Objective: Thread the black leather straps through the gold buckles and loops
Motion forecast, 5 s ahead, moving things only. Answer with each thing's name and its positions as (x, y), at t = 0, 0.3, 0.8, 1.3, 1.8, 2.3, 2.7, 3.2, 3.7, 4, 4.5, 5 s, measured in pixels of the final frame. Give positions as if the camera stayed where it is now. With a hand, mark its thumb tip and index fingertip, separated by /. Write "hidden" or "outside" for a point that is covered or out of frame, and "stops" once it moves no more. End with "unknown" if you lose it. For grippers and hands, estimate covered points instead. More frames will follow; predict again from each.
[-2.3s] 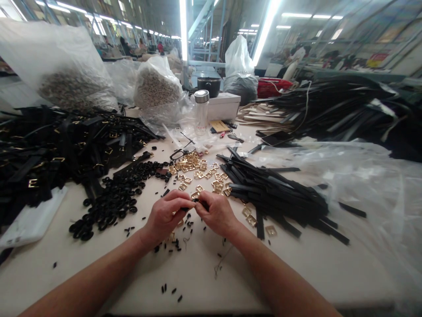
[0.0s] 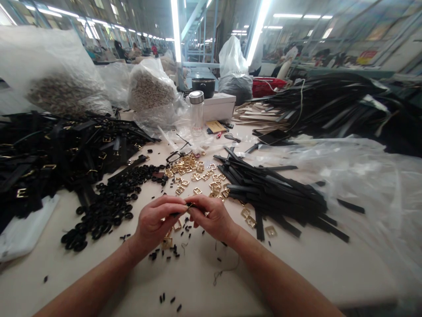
black leather strap with gold buckle: (193, 207) (192, 208) (194, 215) (187, 206) (189, 205) (189, 204) (194, 219) (186, 216) (189, 217) (190, 219) (198, 228) (195, 225)
left hand: (181, 212)/(187, 211) (182, 207)/(185, 205) (182, 201)/(182, 199) (179, 196)/(179, 194) (184, 203)/(184, 201) (187, 205)/(185, 192) (179, 198)/(178, 185) (186, 203)/(185, 191) (183, 200)/(179, 197) (185, 201)/(183, 199) (184, 206)/(189, 206) (183, 204)/(191, 198)
right hand: (188, 210)/(182, 204) (187, 211)/(186, 211) (186, 212)/(186, 219) (185, 210)/(189, 211) (187, 209)/(192, 218) (188, 208)/(194, 217) (192, 205)/(186, 205) (185, 216)/(186, 212) (186, 217)/(185, 212) (184, 219)/(185, 209) (188, 210)/(194, 221) (191, 211)/(190, 217)

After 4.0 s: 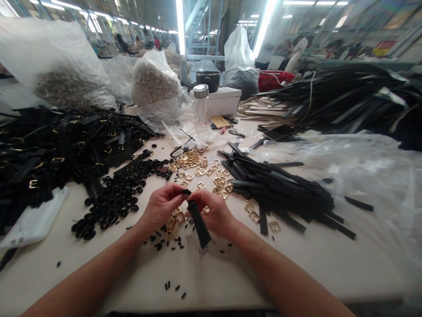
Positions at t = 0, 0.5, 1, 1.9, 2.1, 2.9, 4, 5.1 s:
black leather strap with gold buckle: (194, 212) (202, 221) (199, 218) (196, 220) (196, 221) (199, 223) (201, 219) (199, 222)
left hand: (189, 195)/(187, 193) (189, 200)/(194, 200) (187, 198)/(195, 191) (189, 201)/(196, 195) (189, 207)/(197, 197) (197, 208)/(198, 205) (192, 206)/(195, 209) (199, 211)/(200, 216)
right hand: (188, 212)/(189, 202) (192, 203)/(198, 214) (195, 205)/(194, 211) (196, 202)/(195, 210) (194, 199)/(195, 210) (195, 199)/(203, 212) (196, 194)/(201, 210) (199, 202)/(206, 216)

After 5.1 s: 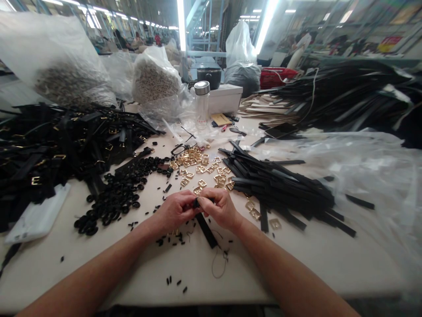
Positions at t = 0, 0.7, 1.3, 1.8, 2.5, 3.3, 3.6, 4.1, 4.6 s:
left hand: (200, 208)/(201, 213) (200, 208)/(198, 212) (196, 216)/(195, 213) (192, 209)/(191, 213) stops

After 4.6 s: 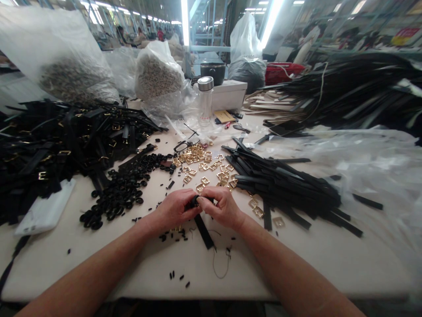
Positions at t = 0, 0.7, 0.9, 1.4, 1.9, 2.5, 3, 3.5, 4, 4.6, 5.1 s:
right hand: (199, 199)/(208, 210) (199, 199)/(209, 210) (199, 199)/(210, 209) (198, 199)/(208, 209) (198, 199)/(210, 209) (198, 199)/(206, 209) (195, 207)/(205, 214) (193, 207)/(203, 214) stops

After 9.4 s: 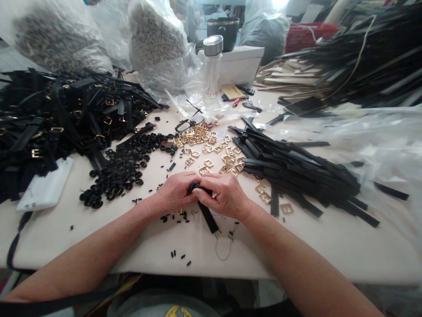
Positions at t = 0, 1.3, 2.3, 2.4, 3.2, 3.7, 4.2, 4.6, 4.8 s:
black leather strap with gold buckle: (203, 206) (202, 201) (190, 174) (191, 174) (196, 172) (200, 176) (204, 163) (212, 169) (211, 171)
left hand: (200, 191)/(198, 193) (202, 189)/(200, 190) (187, 160)/(187, 161) (183, 157)/(188, 162) (175, 151)/(181, 155) (175, 155)/(184, 159) (177, 174)/(182, 173) (197, 193)/(205, 192) (199, 195)/(207, 192)
right hand: (196, 189)/(206, 196) (199, 184)/(207, 194) (197, 186)/(193, 167) (200, 183)/(194, 166) (204, 178)/(199, 163) (209, 177)/(208, 176) (244, 145)/(221, 154) (221, 156)/(216, 157) (219, 158)/(213, 159)

